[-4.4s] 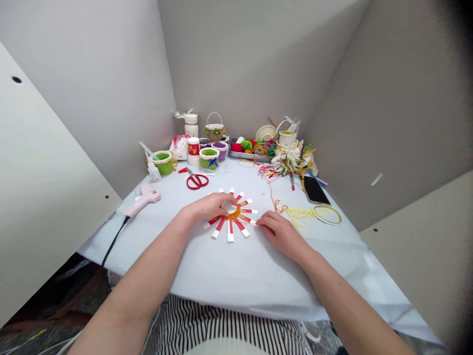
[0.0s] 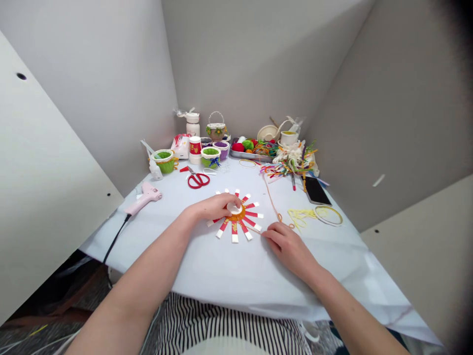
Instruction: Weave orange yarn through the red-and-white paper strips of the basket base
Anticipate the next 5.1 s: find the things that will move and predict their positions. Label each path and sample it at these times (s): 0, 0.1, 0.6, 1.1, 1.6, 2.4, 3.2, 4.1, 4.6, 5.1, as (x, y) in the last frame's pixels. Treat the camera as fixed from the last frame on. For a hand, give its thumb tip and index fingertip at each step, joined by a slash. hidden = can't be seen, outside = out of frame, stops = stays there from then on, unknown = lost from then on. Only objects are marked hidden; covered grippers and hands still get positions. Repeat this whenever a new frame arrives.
orange yarn strand: (274, 207) (275, 207) (266, 189) (267, 190) (267, 190) (270, 201) (267, 191) (268, 198) (271, 200) (271, 201)
left hand: (230, 213)/(241, 211) (230, 213)/(240, 210) (227, 212)/(239, 211) (241, 216)/(244, 203) (235, 214)/(242, 204) (228, 215)/(240, 210) (238, 218)/(243, 207) (227, 212)/(239, 209) stops
right hand: (270, 236)/(262, 239) (271, 236)/(263, 238) (257, 208)/(256, 211) (254, 207)/(252, 208) (257, 210)/(255, 212) (269, 228)/(262, 231) (252, 207)/(253, 210) (262, 224)/(254, 225) (267, 225)/(261, 228) (265, 231)/(257, 234)

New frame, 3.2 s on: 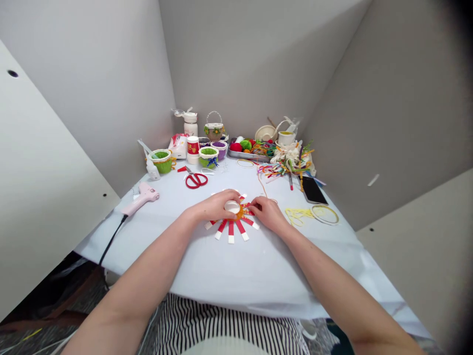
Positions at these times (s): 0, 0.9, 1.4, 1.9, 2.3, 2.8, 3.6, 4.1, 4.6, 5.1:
orange yarn strand: (265, 190) (266, 198) (268, 200) (269, 201) (271, 203) (264, 190) (264, 190) (270, 209) (265, 195) (265, 192)
left hand: (236, 218)/(241, 206) (225, 212)/(237, 209) (225, 212)/(236, 210) (225, 213)/(236, 211) (225, 213)/(235, 211) (226, 214)/(236, 210) (230, 212)/(241, 209) (232, 212)/(243, 211) (231, 211)/(242, 212) (238, 212)/(240, 208)
right hand: (250, 207)/(251, 210) (259, 223)/(252, 225) (265, 224)/(259, 227) (263, 230)/(255, 234) (265, 231)/(259, 235) (252, 206)/(250, 209) (257, 209)/(252, 211) (256, 240)/(250, 245) (254, 216)/(255, 220) (251, 211)/(252, 215)

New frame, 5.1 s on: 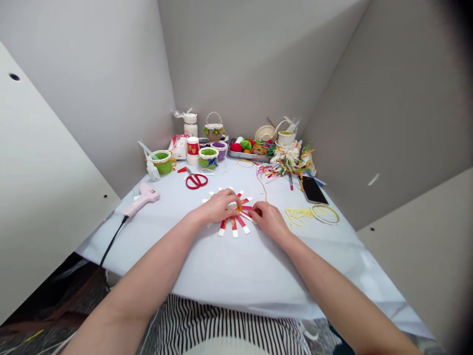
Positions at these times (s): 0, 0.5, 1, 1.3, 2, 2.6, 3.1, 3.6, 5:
orange yarn strand: (265, 192) (265, 192) (270, 208) (265, 195) (265, 191) (268, 202) (265, 196) stops
left hand: (238, 212)/(241, 208) (236, 214)/(242, 208) (234, 214)/(243, 212) (234, 215)/(242, 214) (236, 213)/(243, 204) (228, 216)/(239, 213) (226, 217)/(238, 215) (228, 211)/(241, 205) (230, 213)/(240, 206)
right hand: (251, 212)/(253, 215) (256, 213)/(252, 215) (261, 238)/(254, 241) (257, 218)/(256, 221) (252, 211)/(252, 213) (263, 231)/(255, 234) (258, 222)/(256, 225) (251, 210)/(251, 212) (264, 225)/(260, 229)

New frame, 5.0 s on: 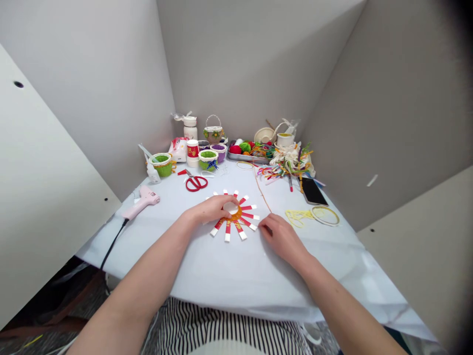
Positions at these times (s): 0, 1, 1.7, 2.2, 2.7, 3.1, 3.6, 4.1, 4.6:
right hand: (264, 227)/(260, 231) (254, 211)/(252, 213) (259, 225)/(252, 229) (263, 224)/(257, 228) (257, 209)/(253, 211) (255, 210)/(252, 212) (257, 217)/(254, 221) (267, 235)/(261, 239) (266, 229)/(259, 230)

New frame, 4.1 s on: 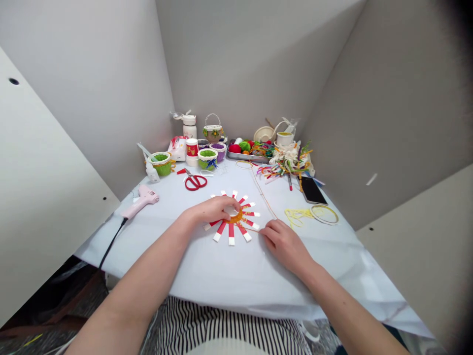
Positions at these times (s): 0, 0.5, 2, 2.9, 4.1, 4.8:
orange yarn strand: (267, 202) (266, 199) (263, 192) (267, 199) (264, 192) (266, 202)
right hand: (266, 234)/(260, 238) (266, 228)/(259, 229) (253, 211)/(251, 213) (265, 224)/(260, 228) (252, 211)/(250, 212) (261, 232)/(255, 237)

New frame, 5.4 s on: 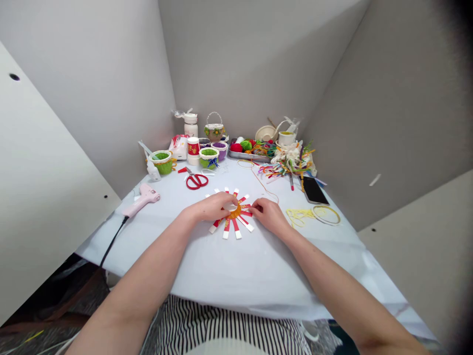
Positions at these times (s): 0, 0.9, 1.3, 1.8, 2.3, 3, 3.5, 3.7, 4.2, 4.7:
right hand: (250, 209)/(252, 212) (261, 220)/(256, 223) (264, 228)/(258, 232) (254, 207)/(255, 211) (253, 210)/(253, 213) (265, 232)/(256, 234) (255, 203)/(252, 205) (254, 205)/(252, 207) (253, 207)/(251, 210) (255, 220)/(252, 223)

